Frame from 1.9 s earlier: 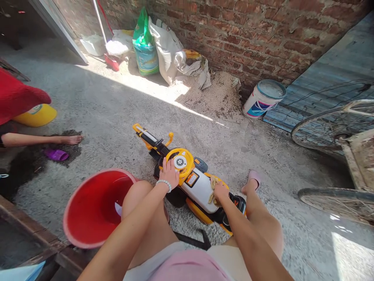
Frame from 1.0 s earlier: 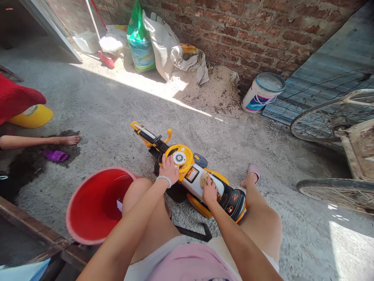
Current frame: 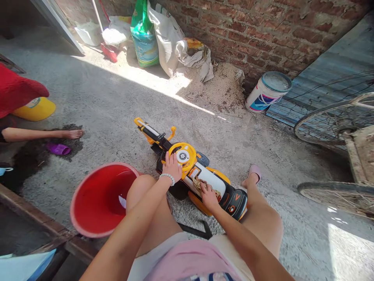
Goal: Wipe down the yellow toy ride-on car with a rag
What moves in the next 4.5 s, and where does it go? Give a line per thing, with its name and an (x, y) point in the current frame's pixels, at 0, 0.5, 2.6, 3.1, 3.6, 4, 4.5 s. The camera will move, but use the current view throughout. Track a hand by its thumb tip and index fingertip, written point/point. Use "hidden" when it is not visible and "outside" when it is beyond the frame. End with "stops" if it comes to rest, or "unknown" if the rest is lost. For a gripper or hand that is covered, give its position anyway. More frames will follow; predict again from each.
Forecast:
yellowish-brown rag: (206, 188) (197, 169) (210, 200) (209, 201) (193, 214) (200, 203) (209, 213)
right hand: (204, 195)/(199, 190) (198, 174)/(196, 166) (210, 189)/(219, 192) (207, 188)/(214, 192) (193, 213)/(192, 201) (199, 212)/(195, 207) (206, 232)/(205, 223)

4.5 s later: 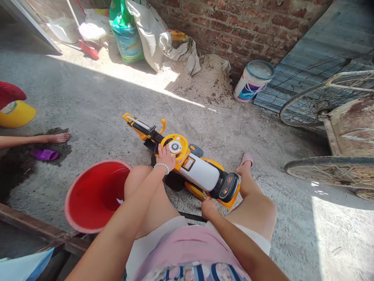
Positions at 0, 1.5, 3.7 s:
yellowish-brown rag: (205, 198) (200, 205) (235, 176)
right hand: (203, 215)/(202, 208) (200, 204)/(203, 196) (225, 162)/(230, 168)

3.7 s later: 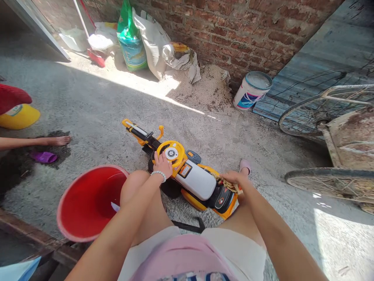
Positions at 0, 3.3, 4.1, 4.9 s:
yellowish-brown rag: (231, 186) hidden (193, 179) (194, 183)

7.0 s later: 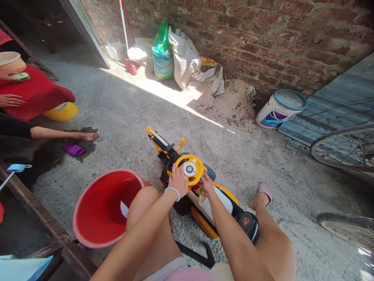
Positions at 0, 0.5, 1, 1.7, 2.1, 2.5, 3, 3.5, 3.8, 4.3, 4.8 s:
yellowish-brown rag: (201, 191) hidden hidden (198, 192) (203, 187) (200, 188) (192, 201) (194, 191) (204, 201) (197, 170) (196, 178)

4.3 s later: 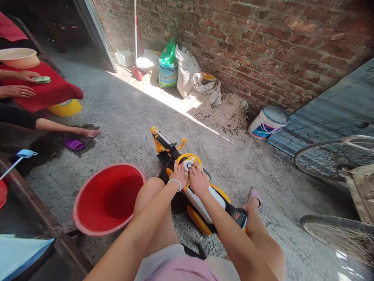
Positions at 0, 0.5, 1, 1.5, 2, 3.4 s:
yellowish-brown rag: (196, 167) (194, 175) (192, 188) (192, 162) (191, 173) (193, 180)
right hand: (191, 176)/(189, 170) (195, 173)/(191, 165) (195, 185)/(189, 177) (189, 171)/(184, 163) (192, 169)/(192, 164) (194, 191)/(192, 183)

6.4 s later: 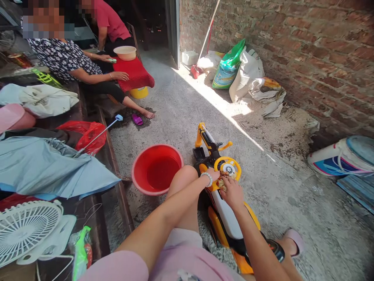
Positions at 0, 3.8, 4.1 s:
yellowish-brown rag: (222, 182) (224, 163) (220, 162)
left hand: (221, 171)/(219, 172) (213, 164)/(218, 167) (207, 164)/(217, 167)
right hand: (223, 188)/(221, 177) (226, 161)/(227, 155) (216, 169)/(213, 161)

